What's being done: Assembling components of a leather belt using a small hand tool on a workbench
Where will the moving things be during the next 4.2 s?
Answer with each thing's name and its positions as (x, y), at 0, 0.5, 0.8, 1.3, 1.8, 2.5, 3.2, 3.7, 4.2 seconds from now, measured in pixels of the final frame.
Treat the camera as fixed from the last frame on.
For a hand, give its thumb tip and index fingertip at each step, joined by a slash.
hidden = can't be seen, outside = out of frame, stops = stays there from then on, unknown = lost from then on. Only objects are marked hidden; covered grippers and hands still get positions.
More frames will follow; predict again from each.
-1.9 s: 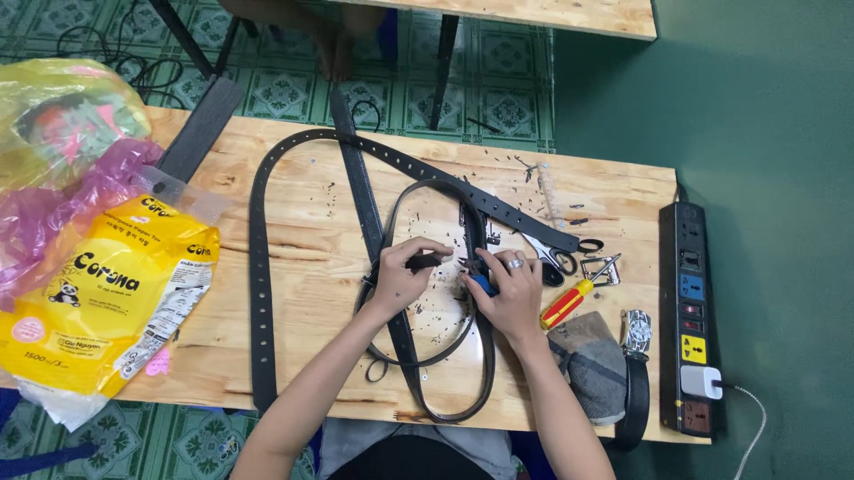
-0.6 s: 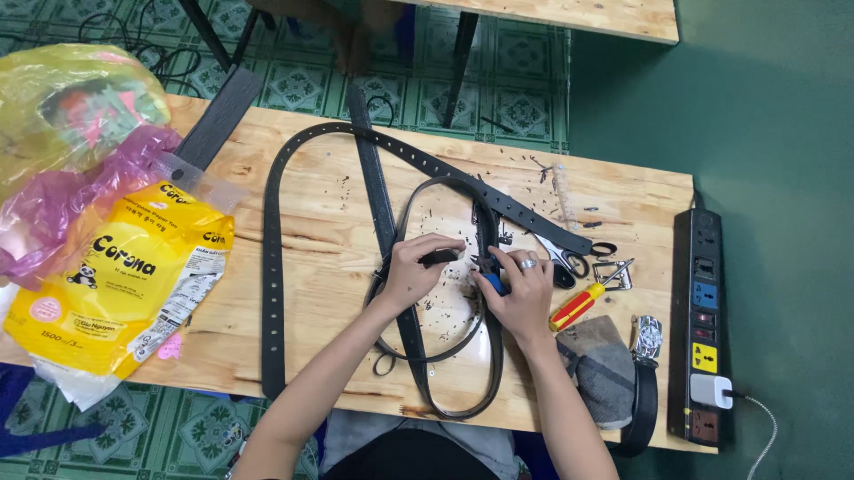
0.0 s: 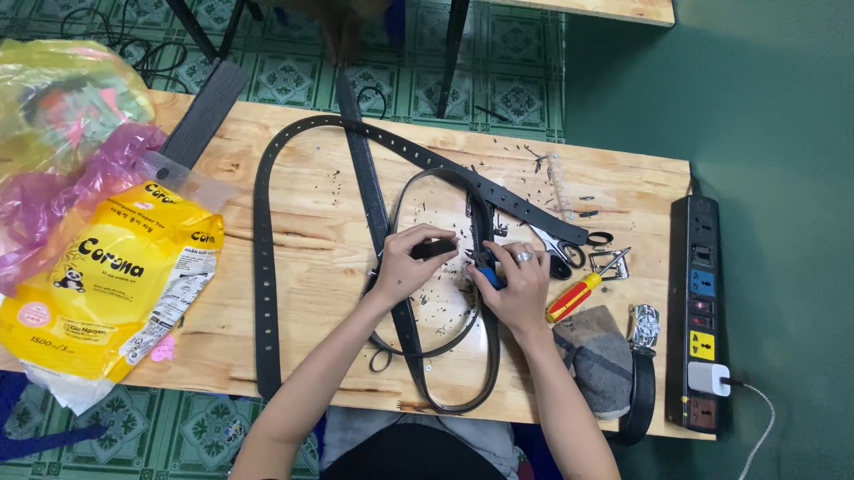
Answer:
blue-handled cutting pliers: (486, 271) (490, 273) (495, 271) (494, 273) (492, 275) (492, 277) (492, 274) (496, 276) (507, 267)
narrow black leather belt: (431, 248) (435, 239) (441, 243) (445, 253) (444, 260) (447, 261) (449, 260) (443, 256) (443, 252)
left hand: (457, 249)/(457, 233) (446, 235)/(445, 238) (451, 235)/(462, 232) (463, 252)/(465, 247) (463, 253)/(474, 250) (458, 255)/(473, 257) (458, 251)/(472, 252) (456, 253)/(468, 249) (454, 247)/(463, 245)
right hand: (470, 263)/(484, 245) (471, 264)/(488, 245) (476, 260)/(492, 242) (477, 265)/(485, 241) (474, 270)/(483, 242) (473, 275)/(483, 244) (473, 270)/(487, 239) (483, 270)/(496, 265) (508, 260)/(506, 266)

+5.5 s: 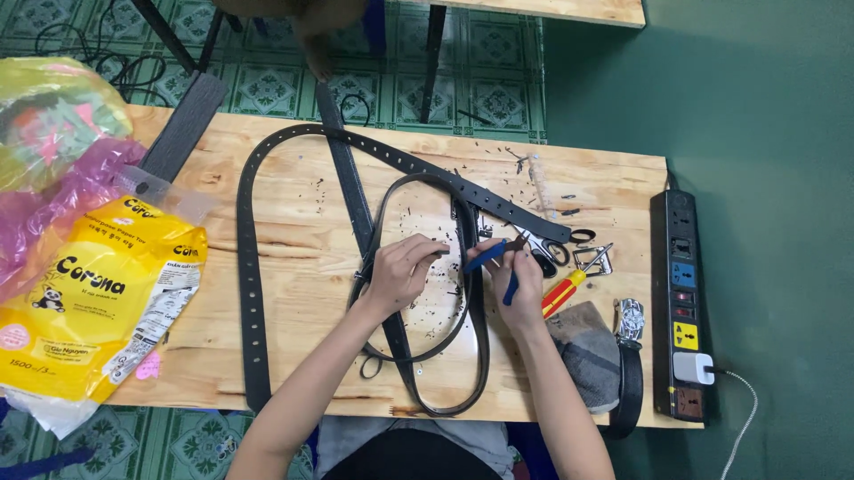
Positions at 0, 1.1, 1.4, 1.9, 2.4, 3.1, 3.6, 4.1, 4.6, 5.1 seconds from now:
blue-handled cutting pliers: (503, 259) (472, 280) stops
right hand: (522, 248)/(505, 271) (460, 276)/(468, 247) stops

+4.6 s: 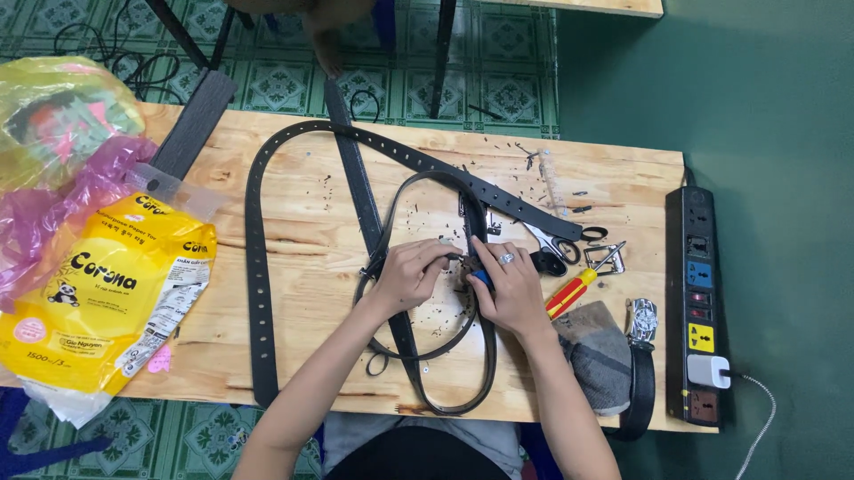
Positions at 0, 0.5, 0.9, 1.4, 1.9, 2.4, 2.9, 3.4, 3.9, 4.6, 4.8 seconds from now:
right hand: (468, 274)/(471, 239) (468, 276)/(471, 244) (465, 274)/(475, 250) (468, 272)/(481, 258) (462, 272)/(471, 247) stops

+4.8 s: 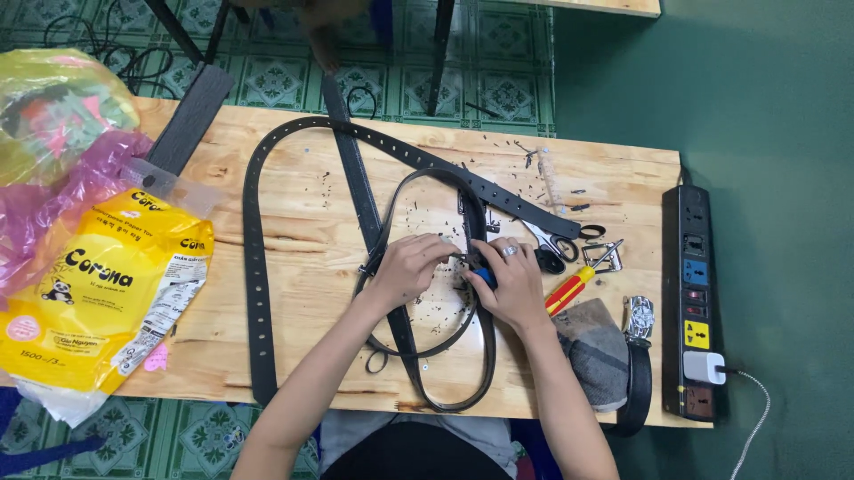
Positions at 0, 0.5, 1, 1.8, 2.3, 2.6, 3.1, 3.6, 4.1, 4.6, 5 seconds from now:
narrow black leather belt: (448, 255) (450, 256) (448, 256) (450, 256) (449, 256) (449, 257) (443, 259) (434, 261) (431, 257) (435, 258) (439, 255)

